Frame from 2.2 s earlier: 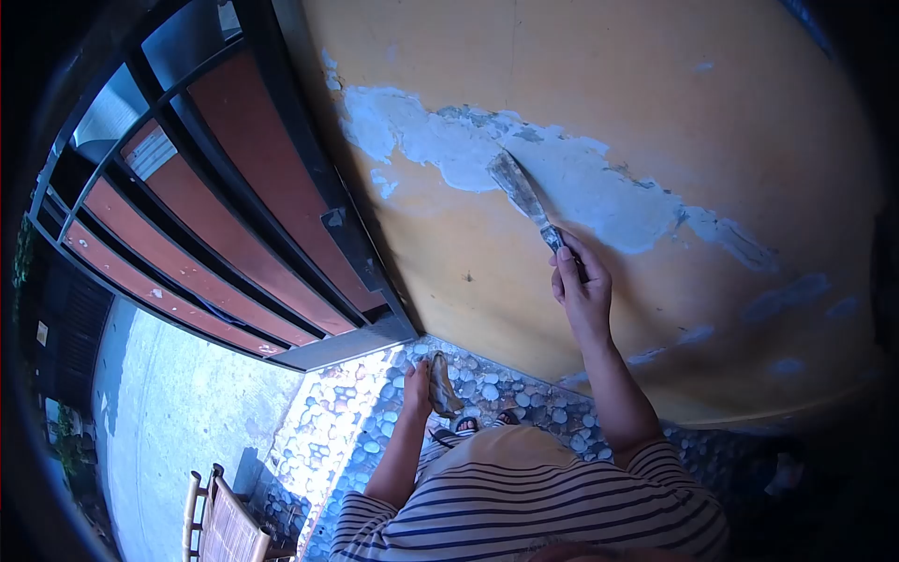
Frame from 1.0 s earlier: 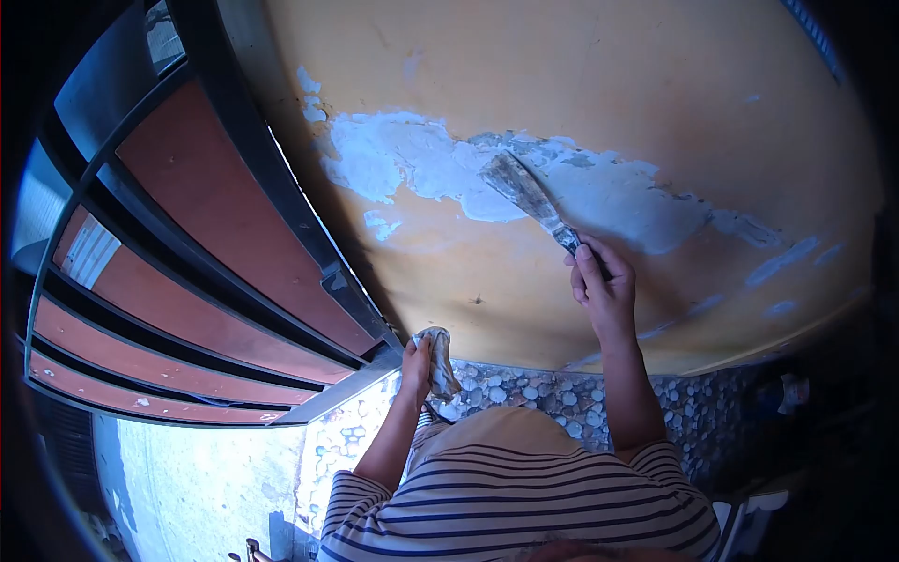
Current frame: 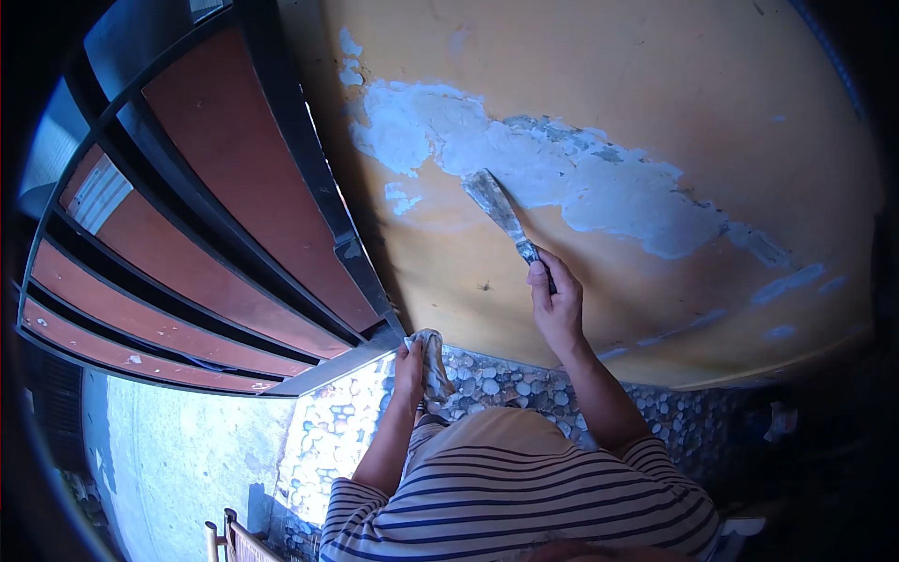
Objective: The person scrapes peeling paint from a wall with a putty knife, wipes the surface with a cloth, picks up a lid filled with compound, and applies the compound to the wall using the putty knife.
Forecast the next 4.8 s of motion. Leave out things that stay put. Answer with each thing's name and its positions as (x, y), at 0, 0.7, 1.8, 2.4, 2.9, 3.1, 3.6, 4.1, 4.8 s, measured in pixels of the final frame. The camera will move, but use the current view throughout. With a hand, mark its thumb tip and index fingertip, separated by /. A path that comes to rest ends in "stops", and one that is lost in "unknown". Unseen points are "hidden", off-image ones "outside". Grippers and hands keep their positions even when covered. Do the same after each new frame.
metal putty knife with dark handle: (510, 223) (488, 210) (493, 199) (475, 183) (461, 166) (468, 176) (460, 164) (465, 171) (544, 197)
right hand: (534, 265)/(533, 251) (518, 252)/(517, 239) (518, 242)/(515, 231) (502, 230)/(498, 219) (489, 214)/(484, 201) (491, 224)/(486, 213) (487, 219)/(482, 208) (489, 226)/(486, 212) (573, 252)/(570, 236)

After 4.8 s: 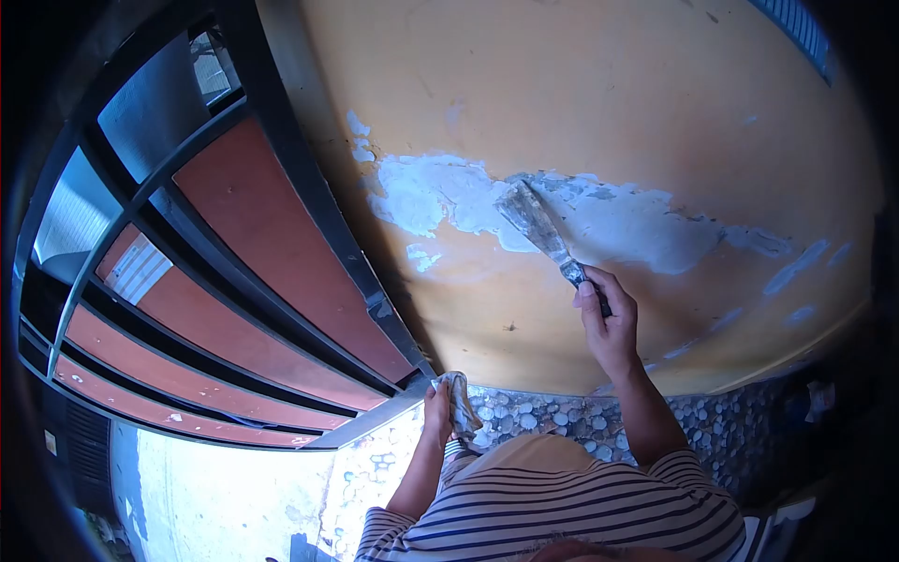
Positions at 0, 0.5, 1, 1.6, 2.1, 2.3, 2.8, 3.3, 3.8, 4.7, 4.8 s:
metal putty knife with dark handle: (549, 242) (522, 327) (554, 350) (560, 345) (561, 350) (562, 328) (554, 275) (530, 268) (502, 260) (465, 253) (482, 257)
crumpled stained cloth: (459, 400) (475, 385) (486, 365) (490, 361) (490, 360) (494, 375) (482, 386) (474, 389) (473, 389) (463, 391) (463, 390)
left hand: (444, 379)/(449, 379) (458, 364)/(465, 361) (467, 343)/(479, 339) (470, 337)/(485, 332) (474, 336)/(477, 332) (487, 351)/(483, 347) (472, 363)/(472, 361) (465, 365)/(463, 363) (468, 368)/(465, 364) (454, 372)/(451, 368) (452, 370)/(447, 365)
right hand: (582, 287)/(578, 273) (543, 348)/(539, 330) (577, 375)/(576, 361) (582, 374)/(582, 359) (584, 371)/(584, 359) (588, 357)/(586, 341) (582, 304)/(581, 290) (559, 299)/(558, 287) (532, 290)/(532, 278) (503, 282)/(503, 271) (514, 285)/(512, 271)

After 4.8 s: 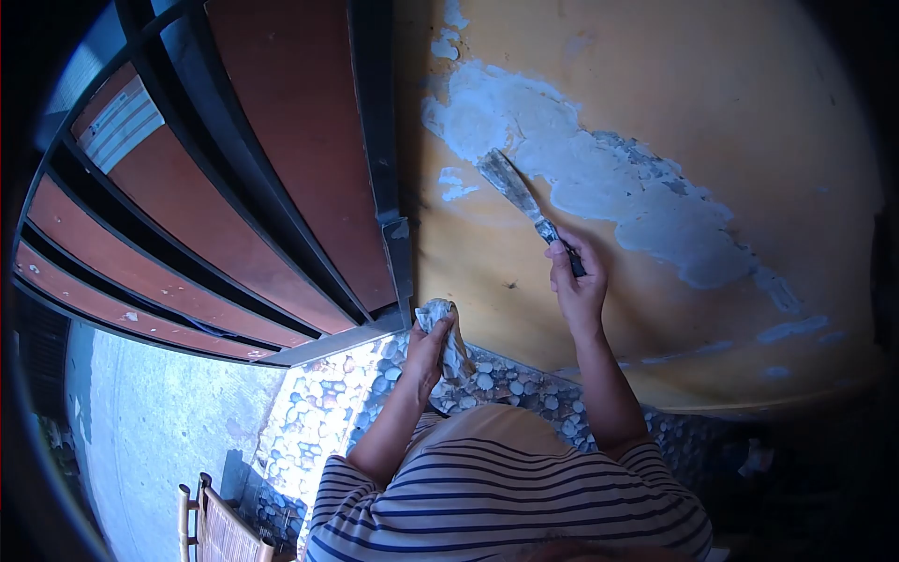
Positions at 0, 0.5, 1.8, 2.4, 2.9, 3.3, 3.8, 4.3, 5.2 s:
metal putty knife with dark handle: (528, 205) (487, 169) (722, 372) (687, 387) (694, 418) (691, 427) (678, 418) (680, 412) (658, 369)
crumpled stained cloth: (454, 340) (448, 340) (581, 374) (544, 237) (682, 269) (545, 131) (656, 210) (586, 119) (549, 191)
left hand: (449, 315)/(443, 309) (446, 319)/(440, 312) (594, 351)/(588, 343) (541, 229)/(519, 205) (707, 290)/(741, 275) (548, 165)/(532, 117) (700, 231)/(743, 212) (593, 150)/(582, 95) (539, 220)/(540, 176)
right hand: (555, 245)/(554, 230) (517, 212)/(517, 199) (705, 394)/(716, 386) (678, 412)/(687, 398) (682, 447)/(687, 432) (679, 456)/(682, 444) (671, 446)/(673, 433) (672, 442)/(673, 430) (663, 394)/(665, 375)

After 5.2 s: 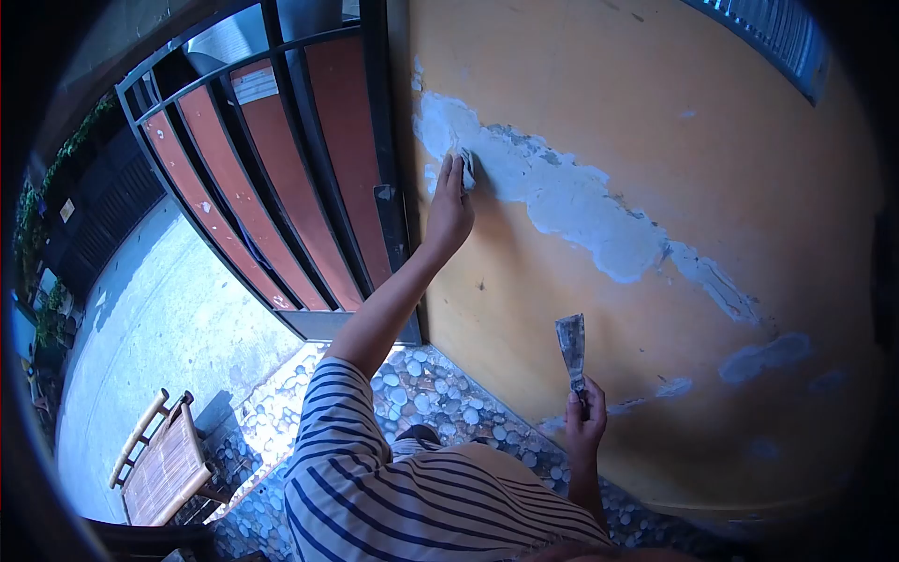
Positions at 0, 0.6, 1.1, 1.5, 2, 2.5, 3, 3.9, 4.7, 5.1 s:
metal putty knife with dark handle: (575, 365) (479, 140) (387, 52) (383, 50) (379, 55) (380, 47) (375, 60) (395, 94) (397, 101) (403, 113)
crumpled stained cloth: (465, 169) (427, 319) (391, 312) (384, 313) (381, 316) (383, 314) (385, 314) (391, 315) (379, 329) (383, 331)
left hand: (459, 189)/(456, 156) (426, 318)/(428, 299) (387, 313)/(393, 299) (380, 314)/(385, 299) (379, 317)/(384, 305) (380, 314)/(385, 300) (380, 314)/(386, 298) (388, 316)/(395, 303) (378, 325)/(383, 309) (381, 329)/(386, 315)
right hand: (577, 396)/(584, 377) (515, 160)/(519, 141) (398, 35)/(407, 23) (390, 27)/(398, 19) (384, 34)/(395, 24) (384, 26)/(394, 21) (382, 42)/(394, 34) (404, 80)/(414, 74) (402, 92)/(408, 85) (413, 97)/(418, 92)

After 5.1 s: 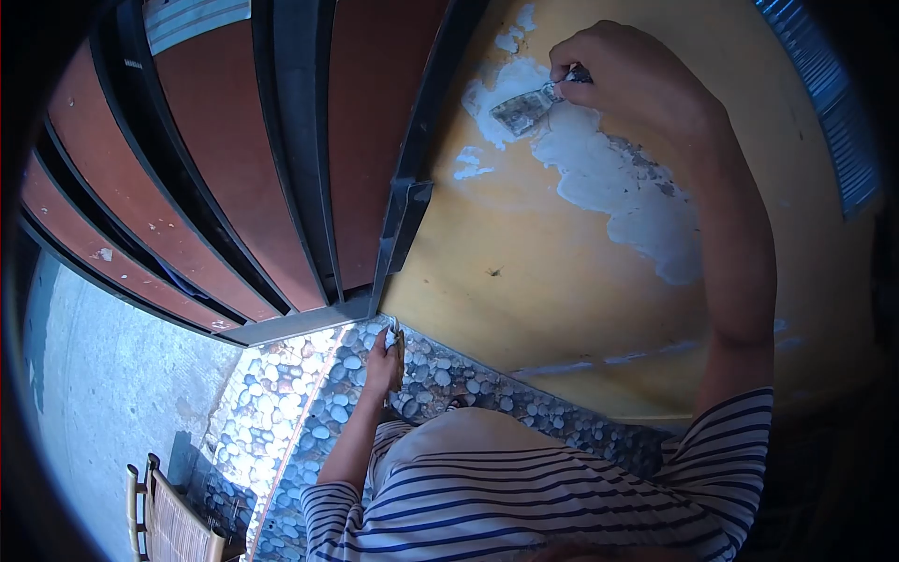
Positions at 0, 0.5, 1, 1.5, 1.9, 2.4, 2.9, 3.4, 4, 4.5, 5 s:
metal putty knife with dark handle: (538, 101) (546, 120) (587, 176) (553, 167) (555, 172) (532, 179) (533, 281) (546, 355) (570, 359) (576, 368) (608, 342)
crumpled stained cloth: (396, 348) (400, 348) (401, 347) (414, 343) (412, 346) (422, 331) (431, 344) (458, 339) (478, 350) (495, 353) (487, 361)
left hand: (394, 347)/(392, 327) (399, 345)/(397, 325) (399, 343)/(395, 324) (413, 340)/(412, 320) (411, 339)/(410, 320) (419, 332)/(421, 313) (434, 327)/(439, 318) (464, 313)/(469, 309) (484, 325)/(487, 319) (500, 324)/(501, 322) (483, 335)/(484, 334)
right hand: (572, 87)/(573, 79) (587, 108)/(590, 105) (620, 201)/(621, 184) (584, 196)/(587, 181) (582, 202)/(587, 188) (559, 209)/(563, 196) (550, 309)/(552, 299) (552, 380)/(540, 378) (574, 380)/(563, 373) (580, 390)/(576, 379) (616, 374)/(614, 353)

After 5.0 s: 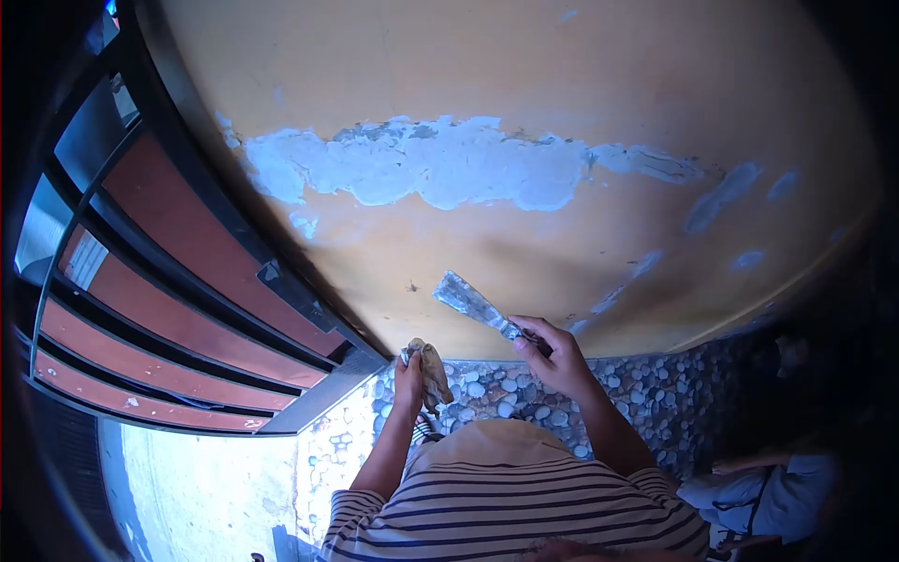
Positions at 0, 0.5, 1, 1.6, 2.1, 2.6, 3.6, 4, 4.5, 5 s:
metal putty knife with dark handle: (490, 316) (376, 238) (313, 208) (327, 213) (310, 214) (312, 216) (320, 225) (316, 232) (297, 215) (279, 199)
crumpled stained cloth: (431, 372) (402, 381) (379, 383) (376, 384) (381, 391) (386, 389) (350, 382) (340, 386) stops
left hand: (414, 351)/(419, 349) (382, 363)/(387, 359) (362, 372)/(366, 368) (357, 370)/(360, 367) (360, 377)/(365, 374) (366, 374)/(370, 373) (335, 368)/(340, 366) (323, 370)/(328, 367) (320, 372)/(325, 368) (316, 368)/(322, 366)
right hand: (518, 347)/(508, 324) (410, 259)/(401, 235) (340, 219)/(335, 203) (351, 225)/(344, 206) (337, 228)/(330, 208) (338, 232)/(331, 211) (332, 252)/(338, 251) (324, 255)/(328, 264) (303, 243)/(307, 249) (288, 230)/(290, 235)

